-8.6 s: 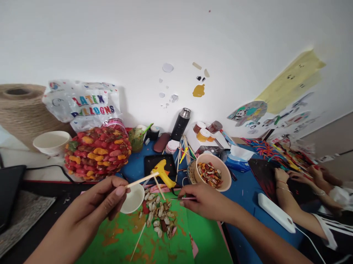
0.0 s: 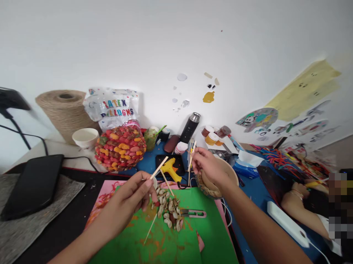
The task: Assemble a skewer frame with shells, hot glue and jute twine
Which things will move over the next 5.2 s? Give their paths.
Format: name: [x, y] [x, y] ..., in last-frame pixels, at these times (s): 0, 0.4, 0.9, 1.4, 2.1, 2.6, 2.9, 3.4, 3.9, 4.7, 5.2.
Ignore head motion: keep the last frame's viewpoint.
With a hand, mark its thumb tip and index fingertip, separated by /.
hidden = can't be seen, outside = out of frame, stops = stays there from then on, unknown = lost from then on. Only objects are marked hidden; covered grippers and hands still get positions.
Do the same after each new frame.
short wooden stick: [158, 169] [163, 177] [172, 188] [179, 194] [168, 199] [162, 199] [163, 197] [163, 201] [164, 202] [163, 184] [167, 186]
short wooden stick: [192, 156] [175, 179] [177, 185] [186, 197] [185, 196] [170, 197] [170, 197] [167, 193] [167, 194] [163, 181] [168, 184]
left hand: [153, 179]/[152, 193] [159, 188]/[157, 194] [174, 204]/[171, 208] [173, 210]/[175, 207] [175, 201]/[171, 192] [168, 199]/[163, 201] [163, 194]/[161, 196] [169, 202]/[165, 192] [169, 203]/[163, 193] [154, 187]/[146, 186] [160, 189]/[153, 185]
right hand: [191, 155]/[193, 158] [176, 176]/[176, 180] [177, 184]/[175, 186] [186, 192]/[177, 193] [187, 195]/[172, 192] [178, 196]/[170, 202] [179, 195]/[174, 203] [176, 194]/[170, 198] [176, 195]/[171, 199] [188, 175]/[174, 177] [184, 179]/[171, 186]

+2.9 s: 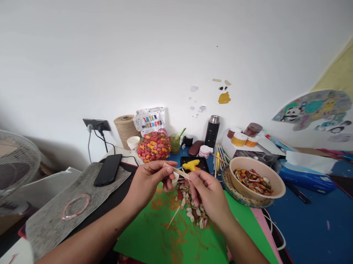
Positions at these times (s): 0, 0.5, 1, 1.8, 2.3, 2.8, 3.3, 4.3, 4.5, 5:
short wooden stick: [175, 170] [174, 170] [175, 172] [176, 163] [181, 166] [185, 168] stops
short wooden stick: [184, 175] [182, 174] [183, 175] [177, 161] [182, 164] [186, 166] stops
left hand: [174, 165]/[175, 171] [176, 167]/[178, 168] [176, 168]/[177, 170] [167, 158]/[165, 164] [172, 161]/[171, 165] [176, 166]/[174, 170] [174, 163]/[173, 166] [174, 165]/[173, 167] stops
right hand: [190, 172]/[189, 184] [189, 173]/[187, 182] [188, 173]/[188, 183] [198, 156]/[190, 164] [196, 161]/[187, 170] [198, 163]/[190, 173] [198, 164]/[188, 175] [200, 164]/[188, 174] [198, 164]/[189, 175] [198, 164]/[192, 175]

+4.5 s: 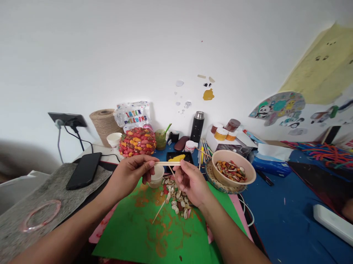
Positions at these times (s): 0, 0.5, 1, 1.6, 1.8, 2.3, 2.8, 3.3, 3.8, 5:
short wooden stick: [167, 165] [169, 165] [169, 165] [169, 165] [170, 165] [170, 166] [170, 167] [160, 169] [158, 170] [156, 171]
short wooden stick: [168, 163] [169, 163] [170, 163] [171, 163] [170, 163] [171, 164] [171, 164] [172, 170] [172, 171] [169, 174]
left hand: [158, 162]/[158, 164] [160, 162]/[158, 165] [160, 161]/[159, 165] [160, 162]/[160, 166] [160, 163]/[160, 166] [161, 163]/[160, 166] [160, 164]/[162, 166] [163, 166]/[165, 166] [164, 168]/[170, 169] [164, 165]/[169, 171]
right hand: [182, 159]/[174, 170] [182, 159]/[177, 170] [183, 158]/[176, 170] [183, 159]/[177, 171] [183, 158]/[178, 172] [183, 158]/[177, 171] [184, 158]/[176, 172] [173, 166]/[173, 178] [171, 167]/[172, 178] [168, 170]/[168, 181]

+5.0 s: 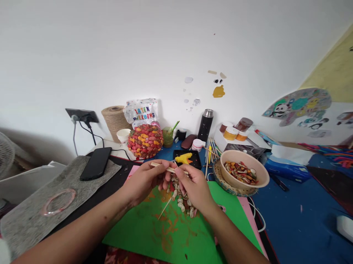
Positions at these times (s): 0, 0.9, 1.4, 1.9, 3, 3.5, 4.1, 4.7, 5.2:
short wooden stick: [163, 167] [157, 162] [158, 162] stops
left hand: [171, 162]/[176, 168] [166, 159]/[170, 163] [167, 159]/[171, 163] [168, 162]/[174, 164] stops
right hand: [175, 167]/[175, 179] [183, 161]/[184, 175] [183, 161]/[180, 173] [188, 159]/[186, 172] [190, 160]/[181, 175] [191, 160]/[179, 176] stops

